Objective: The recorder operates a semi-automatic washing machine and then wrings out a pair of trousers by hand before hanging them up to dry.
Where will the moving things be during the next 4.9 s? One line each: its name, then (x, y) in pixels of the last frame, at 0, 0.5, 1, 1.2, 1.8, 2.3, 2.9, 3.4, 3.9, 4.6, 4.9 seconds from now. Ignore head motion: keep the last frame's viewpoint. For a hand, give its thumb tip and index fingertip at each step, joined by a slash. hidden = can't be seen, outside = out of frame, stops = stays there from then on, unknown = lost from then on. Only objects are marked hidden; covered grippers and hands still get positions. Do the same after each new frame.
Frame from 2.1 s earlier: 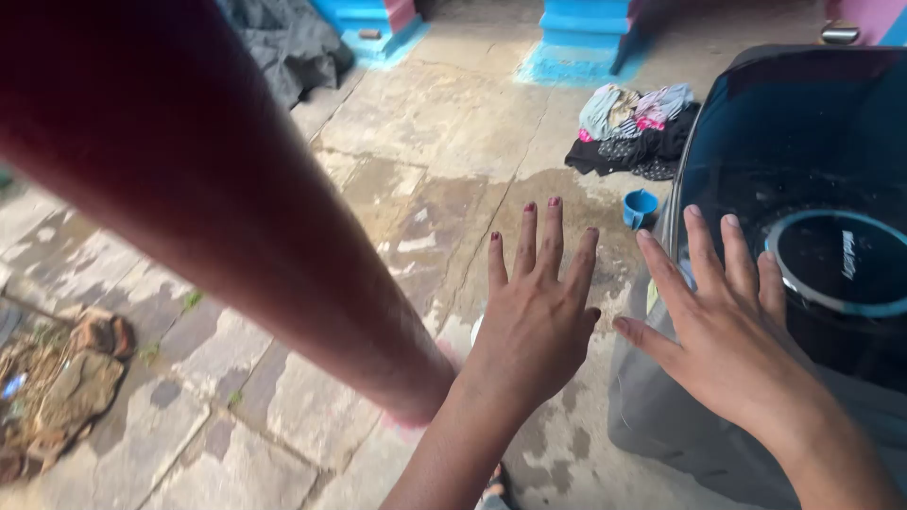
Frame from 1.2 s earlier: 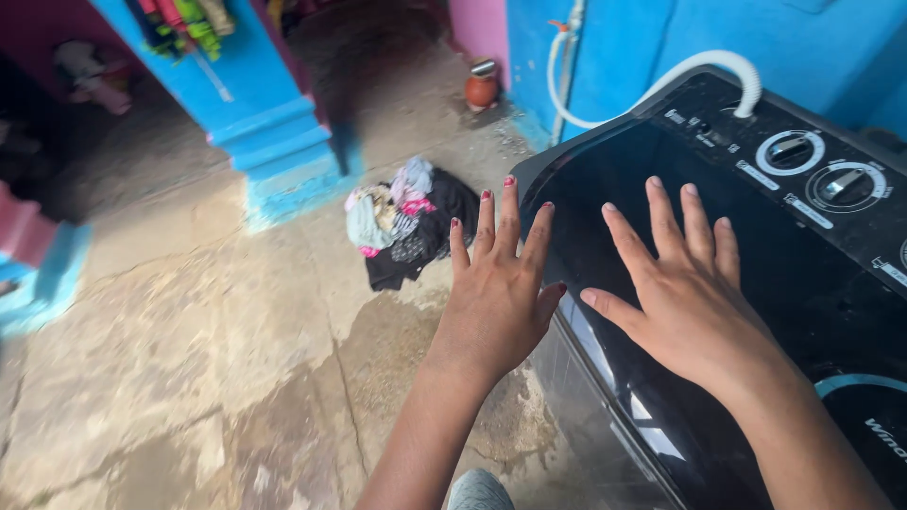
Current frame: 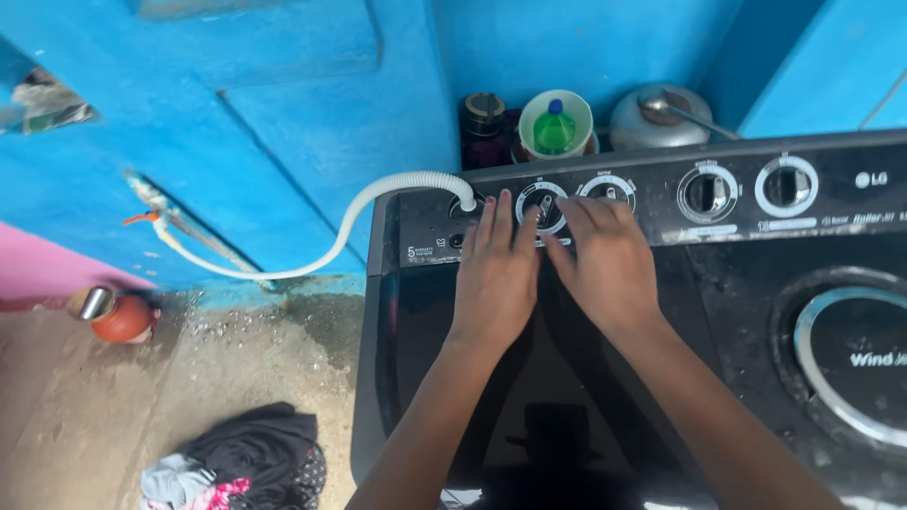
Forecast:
dark translucent wash tub lid: (553, 375) (553, 375) (553, 375) (553, 375) (553, 375) (553, 375) (546, 371) (561, 390) (568, 277) (526, 255) (530, 258)
left hand: (536, 252)/(531, 207) (530, 219)/(532, 185) (534, 224)/(531, 192) (532, 229)/(524, 181) (536, 338)/(553, 280) (557, 479)/(542, 421) (517, 501)/(544, 454) outside/(540, 405) (543, 378)/(535, 285) (554, 307)/(518, 219) (536, 312)/(527, 223)
right hand: (547, 241)/(562, 201) (529, 208)/(552, 191) (535, 211)/(544, 189) (535, 216)/(558, 176) (545, 338)/(565, 289) (556, 481)/(585, 422) outside/(586, 451) outside/(625, 442) (637, 345)/(652, 279) (633, 271)/(650, 219) (635, 269)/(654, 216)

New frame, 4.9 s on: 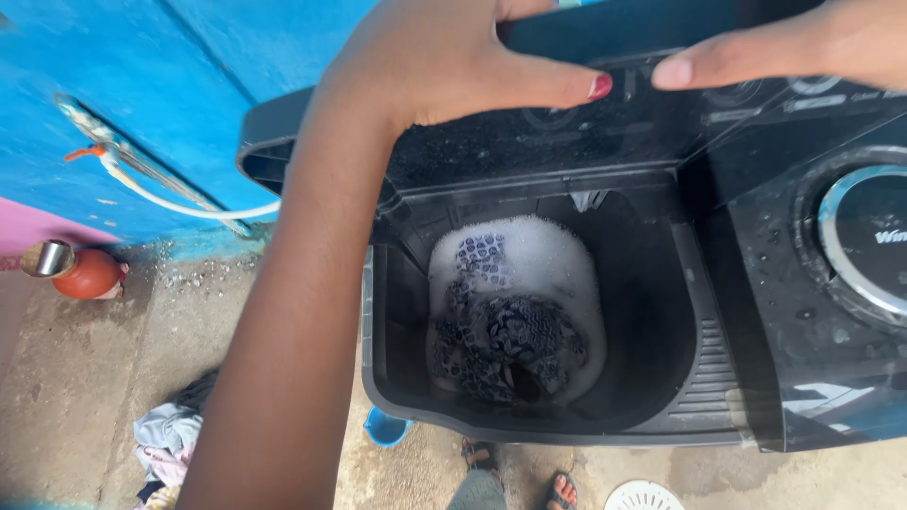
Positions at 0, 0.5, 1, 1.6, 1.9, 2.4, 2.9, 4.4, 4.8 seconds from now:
dark translucent wash tub lid: (546, 120) (564, 101) (584, 110) (591, 227) (582, 264) (524, 250) stops
left hand: (588, 104)/(569, 16) (581, 114)/(533, 78) (583, 205)/(557, 108) (583, 413)/(581, 288) (573, 478)/(590, 375) (554, 461)/(572, 379) (552, 456)/(576, 374) outside outside
right hand: (674, 99)/(693, 43) (654, 113)/outside (652, 202)/(687, 77) (657, 414)/(705, 304) (625, 479)/(658, 390) (597, 462)/(606, 394) (592, 476)/(616, 398) outside outside

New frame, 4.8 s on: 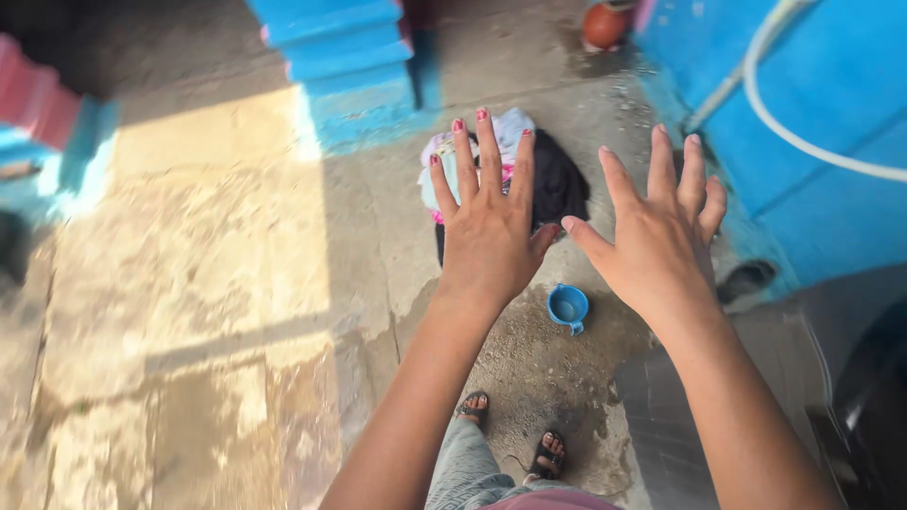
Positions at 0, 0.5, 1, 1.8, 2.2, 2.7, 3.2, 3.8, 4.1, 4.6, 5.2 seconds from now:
left hand: (557, 234)/(524, 130) (285, 334)/(161, 292) outside outside outside outside outside outside outside unknown
right hand: (567, 227)/(606, 153) (304, 317)/(290, 244) (14, 431)/outside outside outside outside outside outside outside outside outside

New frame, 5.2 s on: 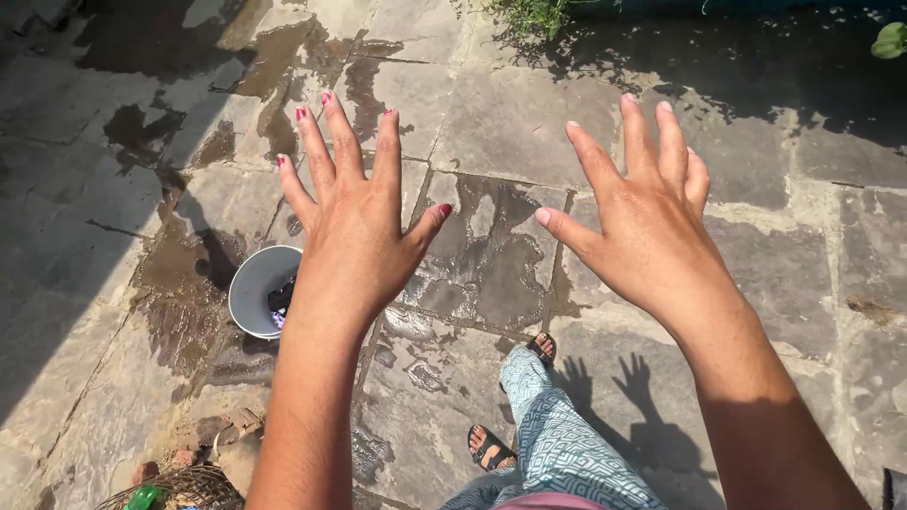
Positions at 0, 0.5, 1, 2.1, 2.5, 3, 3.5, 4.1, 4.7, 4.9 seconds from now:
left hand: (447, 212)/(385, 111) (640, 1)/outside (888, 60)/outside unknown
right hand: (540, 221)/(574, 131) (713, 23)/outside outside unknown

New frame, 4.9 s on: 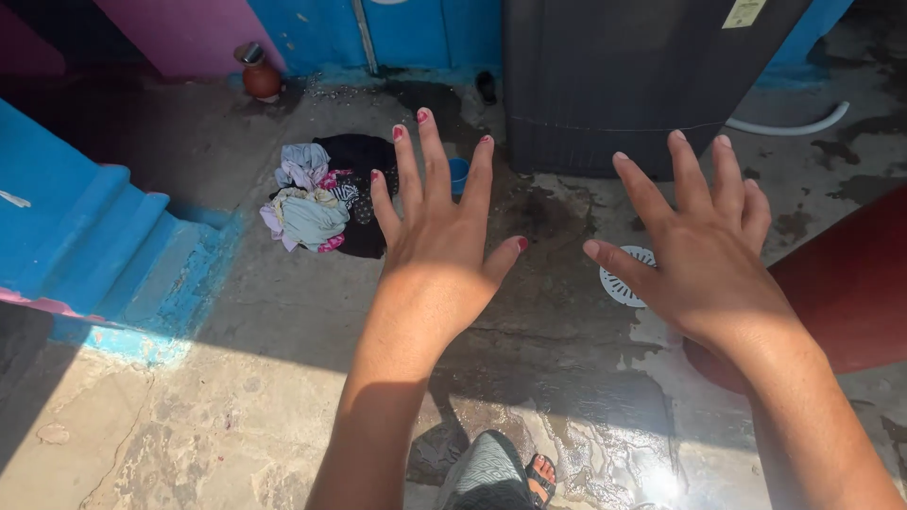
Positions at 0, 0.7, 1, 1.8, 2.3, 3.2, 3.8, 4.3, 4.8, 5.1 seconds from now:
left hand: (518, 244)/(482, 138) outside outside outside outside outside outside outside outside outside
right hand: (590, 256)/(626, 166) outside outside outside outside outside outside outside outside outside

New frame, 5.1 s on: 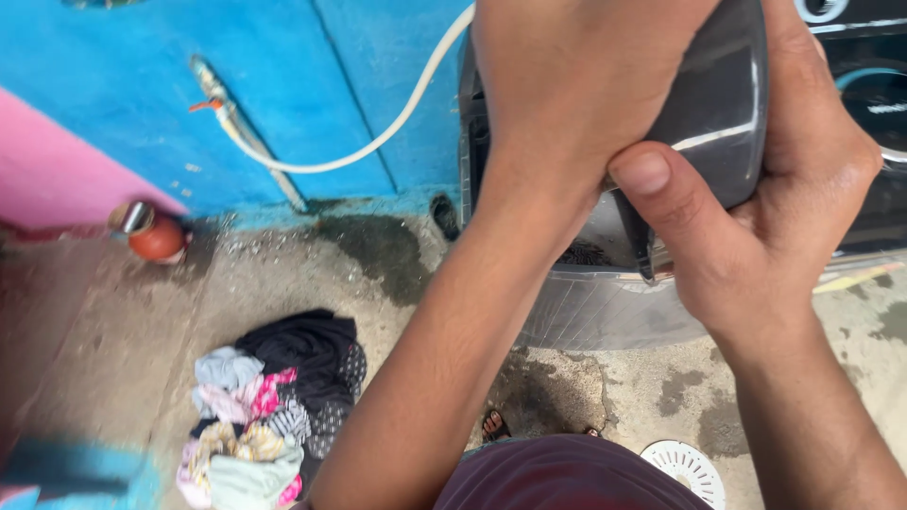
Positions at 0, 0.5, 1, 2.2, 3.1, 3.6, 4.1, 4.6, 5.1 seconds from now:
dark translucent wash tub lid: (687, 120) (786, 331) outside outside outside outside outside stops
left hand: outside/(665, 35) (846, 200)/(788, 234) outside outside outside outside unknown
right hand: (628, 172)/(737, 5) outside unknown

